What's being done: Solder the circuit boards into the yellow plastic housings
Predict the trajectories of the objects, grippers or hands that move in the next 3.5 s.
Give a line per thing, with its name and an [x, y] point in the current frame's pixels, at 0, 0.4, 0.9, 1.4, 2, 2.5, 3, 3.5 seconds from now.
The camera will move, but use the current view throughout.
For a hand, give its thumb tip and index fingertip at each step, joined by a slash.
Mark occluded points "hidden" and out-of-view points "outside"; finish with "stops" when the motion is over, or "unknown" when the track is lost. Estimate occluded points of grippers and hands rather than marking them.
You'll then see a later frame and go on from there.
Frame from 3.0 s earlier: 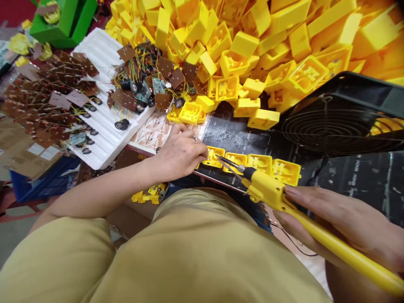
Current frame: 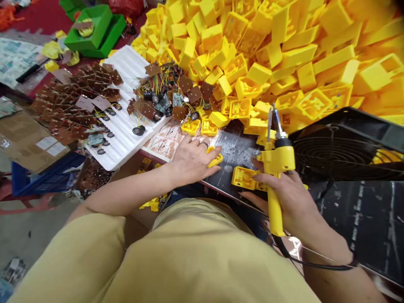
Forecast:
yellow soldering gun: [276, 160] [285, 157] [294, 149] [292, 144] [273, 146] [265, 150] [243, 142] [246, 148]
yellow plastic housing: [215, 157] [219, 164] stops
circuit board with wires: hidden hidden [183, 44] [223, 137] [239, 170] [230, 176] hidden hidden
left hand: [220, 164]/[218, 144] [216, 112]/[216, 104] [182, 55]/[184, 54] [222, 134]/[221, 132] [212, 158]/[221, 143] [223, 169]/[224, 171] [204, 155]/[204, 157] [207, 154]/[209, 157]
right hand: [245, 189]/[249, 179] [244, 185]/[253, 170] [245, 181]/[259, 165] [237, 178]/[251, 163] [239, 175]/[258, 163] [231, 181]/[251, 170] [218, 175]/[222, 162] [223, 180]/[225, 164]

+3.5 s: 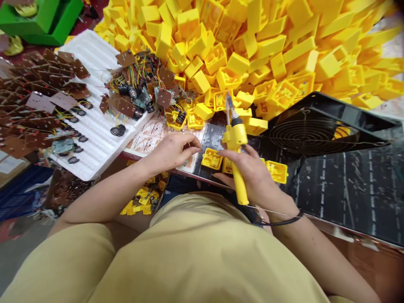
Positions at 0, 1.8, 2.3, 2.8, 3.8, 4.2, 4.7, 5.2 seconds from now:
yellow soldering gun: [235, 137] hidden [247, 183] [260, 183] [266, 175] [252, 177] [273, 175] [283, 155]
left hand: [197, 148]/[199, 151] [197, 156]/[199, 158] [196, 154]/[198, 159] [199, 153]/[198, 157] [203, 150]/[203, 152] stops

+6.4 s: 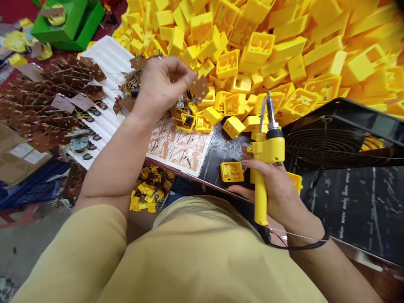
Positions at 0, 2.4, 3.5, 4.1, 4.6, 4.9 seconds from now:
yellow soldering gun: [268, 151] [280, 192] [296, 193] [300, 196] [281, 205] [273, 203]
left hand: [206, 75]/[193, 81] [219, 159]/[217, 160] [221, 158]/[220, 159] [221, 161]/[218, 164] [222, 164]/[218, 166] [226, 164]/[218, 166]
right hand: [229, 186]/[240, 165] [283, 204]/[310, 190] [291, 205]/[353, 181] [300, 209]/[341, 186] [293, 222]/[296, 221] [280, 220]/[296, 229]

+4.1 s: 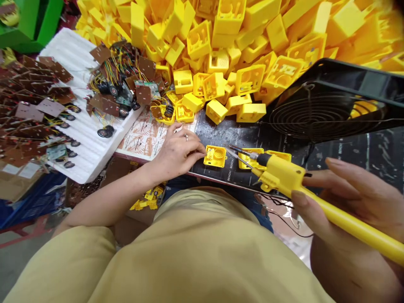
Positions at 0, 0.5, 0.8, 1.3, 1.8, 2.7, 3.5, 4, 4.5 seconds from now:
yellow soldering gun: [282, 176] [263, 188] [256, 187] [277, 192] [271, 171] [264, 142] [248, 139] [262, 132] [291, 175]
yellow plastic housing: [215, 156] [216, 156] [216, 157] [217, 158] [216, 156] [180, 115] [209, 153] [209, 153] [213, 151]
yellow plastic housing: [251, 158] [251, 158] [251, 158] [251, 158] [251, 158] [233, 158] [236, 153] stops
left hand: [204, 151]/[203, 154] [206, 153]/[203, 156] [209, 153]/[203, 156] [207, 152]/[202, 158] [207, 153]/[203, 157] [175, 126]/[172, 125] [162, 81]/[152, 87] [200, 130]/[200, 132] [205, 140]/[204, 140]
right hand: [284, 189]/[322, 160] [275, 204]/[278, 203] [264, 204]/[278, 211] [275, 202]/[288, 207] unknown

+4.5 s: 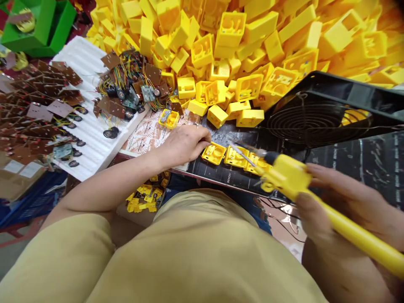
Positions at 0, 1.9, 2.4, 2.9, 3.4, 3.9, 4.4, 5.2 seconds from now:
yellow soldering gun: [287, 177] hidden [263, 167] [267, 173] [255, 171] [269, 168] [273, 167] [286, 173]
left hand: [206, 143]/[205, 143] [206, 143]/[205, 147] [207, 143]/[205, 148] [207, 143]/[205, 148] [207, 141]/[204, 145] [208, 143]/[204, 147] [196, 138]/[200, 136] [193, 144]/[194, 145]

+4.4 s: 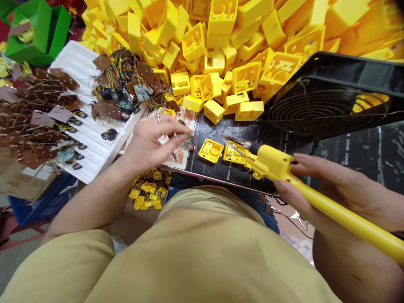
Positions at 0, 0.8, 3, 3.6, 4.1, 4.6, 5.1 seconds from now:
yellow soldering gun: [273, 163] [287, 169] hidden [280, 141] [306, 150] [292, 173] [280, 192]
yellow plastic housing: [235, 152] [235, 152] [235, 152] [235, 152] [227, 155] stops
left hand: [190, 137]/[195, 134] [187, 142]/[190, 143] [202, 148]/[199, 149] [178, 153]/[180, 158] [213, 151]/[212, 153] [211, 153]/[208, 159] [212, 152]/[210, 157]
right hand: [273, 177]/[284, 159] [294, 179]/[309, 160] unknown

